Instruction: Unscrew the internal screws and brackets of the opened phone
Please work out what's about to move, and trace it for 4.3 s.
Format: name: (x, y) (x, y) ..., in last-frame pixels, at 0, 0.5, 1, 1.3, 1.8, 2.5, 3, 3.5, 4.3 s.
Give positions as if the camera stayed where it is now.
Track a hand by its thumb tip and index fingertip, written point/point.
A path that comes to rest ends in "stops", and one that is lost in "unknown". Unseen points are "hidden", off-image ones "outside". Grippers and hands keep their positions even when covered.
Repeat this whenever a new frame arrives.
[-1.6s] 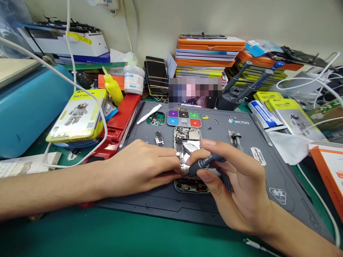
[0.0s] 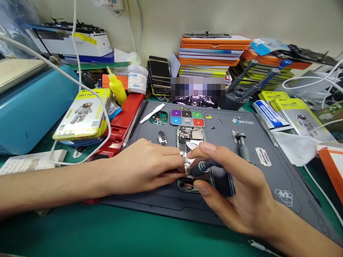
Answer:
dark gray precision screwdriver: (203, 166) (211, 162) (228, 157) (225, 159) (224, 160) (221, 158) (225, 156) (223, 159) (221, 162)
left hand: (181, 172)/(183, 172) (181, 171)/(182, 171) (180, 173)/(179, 174) (181, 175)/(177, 177) (181, 173)/(180, 174) (184, 172)/(178, 171) (160, 125)/(159, 128) (149, 125)/(143, 129) (146, 125)/(147, 129)
right hand: (199, 180)/(205, 140) (203, 172)/(212, 139) (215, 164)/(244, 126) (214, 168)/(239, 132) (212, 170)/(235, 135) (214, 168)/(236, 129) (215, 166)/(240, 128) (214, 169)/(236, 133) (213, 172)/(233, 138)

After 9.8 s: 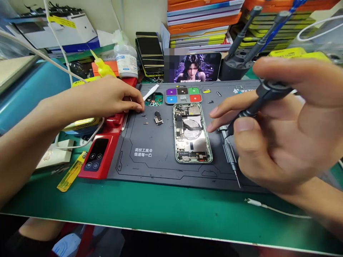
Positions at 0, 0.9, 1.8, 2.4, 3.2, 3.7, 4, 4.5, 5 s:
dark gray precision screwdriver: hidden hidden (165, 101) (168, 105) hidden (176, 99) hidden (232, 92) (229, 102)
left hand: (144, 100)/(140, 107) (171, 130)/(168, 135) (170, 135)/(167, 141) (171, 135)/(168, 141) (175, 136)/(171, 140) (175, 142)/(175, 137) (176, 136)/(174, 137) (146, 127)/(142, 128) (141, 124)/(150, 134)
right hand: (240, 119)/(262, 52) (201, 127)/(216, 83) (193, 128)/(189, 93) (193, 131)/(186, 98) (199, 137)/(179, 97) (199, 127)/(198, 81) (209, 118)/(218, 67) (223, 101)/(219, 83) (231, 108)/(223, 103)

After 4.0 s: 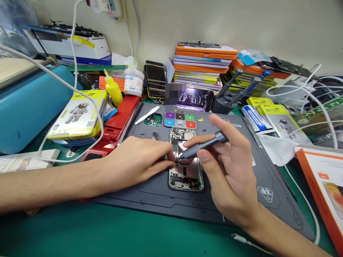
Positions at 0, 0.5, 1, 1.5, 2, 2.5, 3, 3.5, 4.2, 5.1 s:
dark gray precision screwdriver: (203, 146) (221, 132) (217, 137) (199, 142) stops
dark gray precision screwdriver: (216, 181) (216, 181) (216, 181) (216, 181) (216, 181) (215, 155) (205, 160) (211, 152) (196, 159) (184, 172)
left hand: (170, 160)/(168, 160) (142, 146)/(138, 147) (138, 144)/(144, 153) (172, 167)/(170, 163) (174, 170)/(175, 169) (171, 162)/(173, 162) (169, 160)/(168, 162) (169, 161)/(168, 165) (171, 160)/(165, 165) (171, 160)/(164, 168)
right hand: (203, 151)/(213, 114) (214, 134)/(211, 118) (219, 139)/(212, 133) (206, 143)/(227, 162) (203, 161)/(220, 170) (211, 145)/(212, 150) (206, 142)/(200, 125) (211, 146)/(210, 130) (190, 169)/(197, 141) (193, 181)/(174, 162)

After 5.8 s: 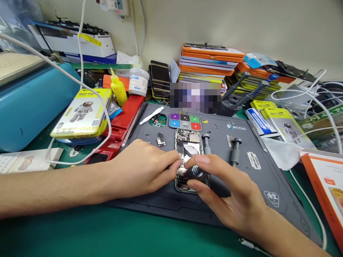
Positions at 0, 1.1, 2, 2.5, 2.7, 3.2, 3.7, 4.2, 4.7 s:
dark gray precision screwdriver: (194, 172) (197, 170) (235, 151) (206, 164) (209, 166) stops
left hand: (177, 161)/(168, 168) (178, 162)/(169, 168) (179, 167)/(177, 168) (179, 163)/(174, 163) (179, 166)/(175, 166) (179, 170)/(178, 170) stops
right hand: (196, 180)/(191, 155) (207, 180)/(201, 151) (228, 160)/(262, 126) (192, 160)/(183, 158) (188, 160)/(180, 161) (189, 162)/(181, 163) (190, 162)/(181, 164) (190, 160)/(181, 163) (190, 161)/(181, 167)

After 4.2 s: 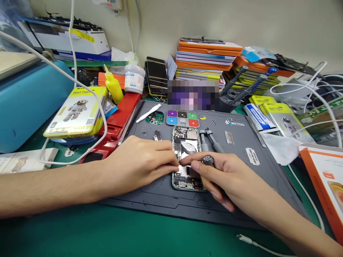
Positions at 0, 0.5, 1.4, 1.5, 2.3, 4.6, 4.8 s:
dark gray precision screwdriver: (207, 163) (207, 162) (208, 162) (209, 160) (210, 159) (149, 247) hidden
small metal bracket: (178, 158) (178, 158) (178, 158) (178, 158) (180, 163) (139, 154) (139, 154)
left hand: (176, 167)/(175, 166) (176, 166)/(175, 165) (177, 166)/(175, 165) (177, 167)/(176, 165) (179, 165)/(179, 166) (134, 143)/(141, 144) (135, 144)/(141, 145)
right hand: (187, 157)/(179, 161) (187, 158)/(179, 164) (189, 159)/(180, 166) (190, 156)/(181, 162) (192, 155)/(181, 156) (131, 251)/(133, 244) (139, 243)/(139, 239)

